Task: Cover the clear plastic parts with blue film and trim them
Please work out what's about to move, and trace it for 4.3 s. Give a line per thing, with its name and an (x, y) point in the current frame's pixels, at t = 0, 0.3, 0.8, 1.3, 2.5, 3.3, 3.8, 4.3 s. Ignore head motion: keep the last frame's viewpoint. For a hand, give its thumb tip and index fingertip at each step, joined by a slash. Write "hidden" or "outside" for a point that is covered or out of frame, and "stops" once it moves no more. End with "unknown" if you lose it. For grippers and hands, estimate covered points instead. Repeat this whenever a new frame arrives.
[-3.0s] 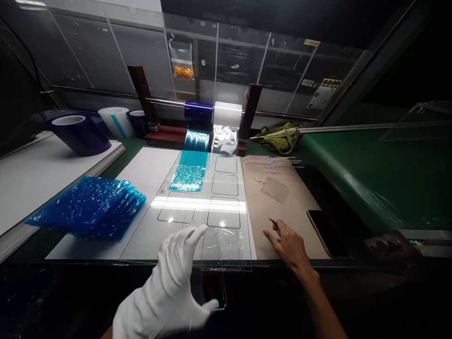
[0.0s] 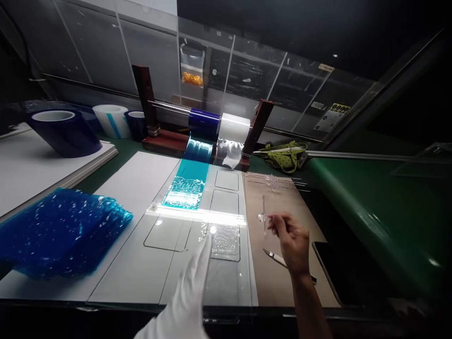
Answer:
utility knife: (286, 264) (286, 264) (286, 264) (286, 264) (286, 264) (286, 262) (277, 263) (271, 281)
clear plastic panel: (264, 217) (248, 284) (237, 278) (242, 294) (228, 307) (214, 312) (204, 315) outside
clear plastic sprue: (264, 219) (269, 282) (249, 273) (259, 288) hidden hidden hidden hidden
left hand: (233, 296)/(223, 245) (250, 321)/(235, 243) (228, 312)/(226, 244) (247, 326)/(229, 257) outside/(232, 266) unknown
right hand: (274, 216)/(267, 221) (304, 277)/(278, 270) (256, 275)/(249, 287) (267, 277)/(252, 295) unknown

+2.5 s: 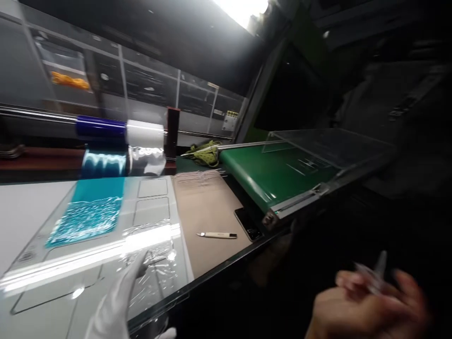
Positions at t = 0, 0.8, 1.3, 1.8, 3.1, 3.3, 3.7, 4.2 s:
utility knife: (217, 234) (210, 234) (206, 239) (187, 248) (166, 329) (198, 276) (224, 233) (217, 232)
clear plastic panel: (152, 297) (136, 310) (126, 320) outside (158, 336) (146, 319) (147, 293) (150, 282)
right hand: (361, 286)/(343, 250) (213, 231)/(213, 229) (207, 234)/(211, 235) (187, 250)/(184, 252) outside outside/(189, 319) (214, 232)/(211, 226) (140, 300)/(152, 247)

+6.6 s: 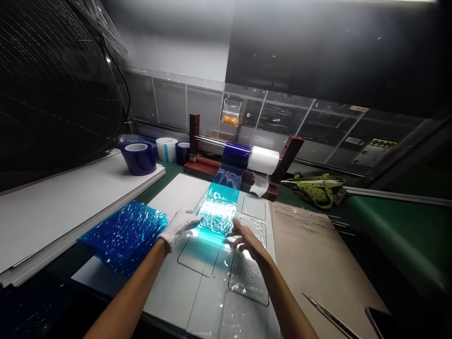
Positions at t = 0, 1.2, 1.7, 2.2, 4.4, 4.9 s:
utility knife: (332, 318) (332, 318) (294, 312) (261, 289) (276, 255) (272, 244)
blue film strip on its roll: (220, 205) hidden (217, 221) stops
right hand: (233, 219)/(230, 234) (305, 325)/(300, 319) (279, 300)/(273, 300) (250, 283)/(250, 293) (263, 249)/(261, 253) (262, 240)/(259, 246)

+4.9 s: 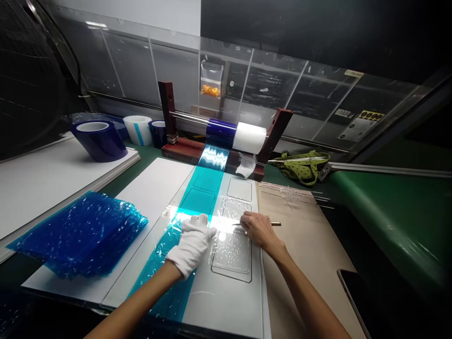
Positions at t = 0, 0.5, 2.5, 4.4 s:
utility knife: (256, 224) (302, 273) hidden (244, 277)
clear plastic panel: (232, 251) (232, 251) (185, 237) (180, 242)
right hand: (246, 221)/(243, 228) (285, 260)/(282, 262) unknown

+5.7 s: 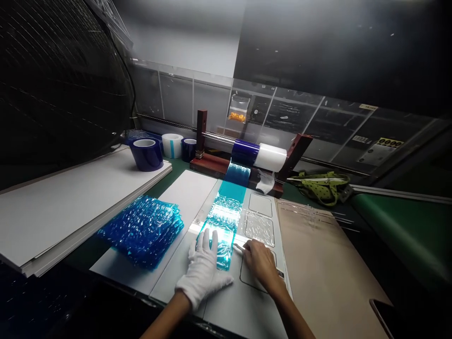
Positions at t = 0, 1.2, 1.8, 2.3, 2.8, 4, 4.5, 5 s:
utility knife: (258, 259) (275, 303) (304, 269) (301, 260) (296, 267) (335, 290) stops
clear plastic panel: (218, 247) (140, 210) (144, 227) (144, 227) (144, 227) hidden hidden hidden
left hand: (230, 277)/(214, 231) (127, 196)/(130, 195) (265, 248)/(261, 217) (268, 238)/(269, 220) (269, 250)/(266, 221) unknown
right hand: (248, 249)/(245, 253) (265, 276)/(257, 269) (291, 254)/(287, 257) (290, 248)/(287, 253) (285, 250)/(280, 251) outside outside unknown

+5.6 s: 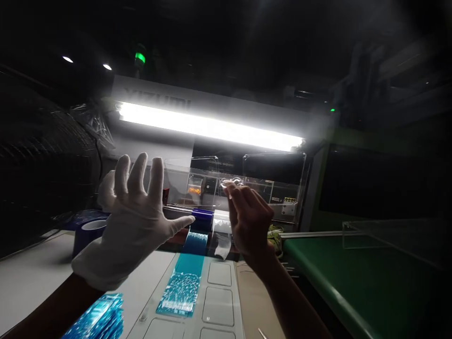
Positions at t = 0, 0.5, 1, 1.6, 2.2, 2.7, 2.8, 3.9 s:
clear twin-panel molding with sprue: (232, 184) (223, 186) (222, 223) (207, 271) (201, 301) outside outside hidden
left hand: (197, 218)/(161, 160) (220, 214)/(178, 161) (203, 243)/(193, 189) (186, 316)/(186, 242) outside/(195, 279) outside/(185, 308) outside/(188, 316) unknown
right hand: (228, 193)/(225, 186) (220, 198)/(214, 190) (240, 228)/(248, 199) (231, 336)/(232, 247) (235, 332)/(213, 255) outside/(247, 298) outside/(246, 306) outside

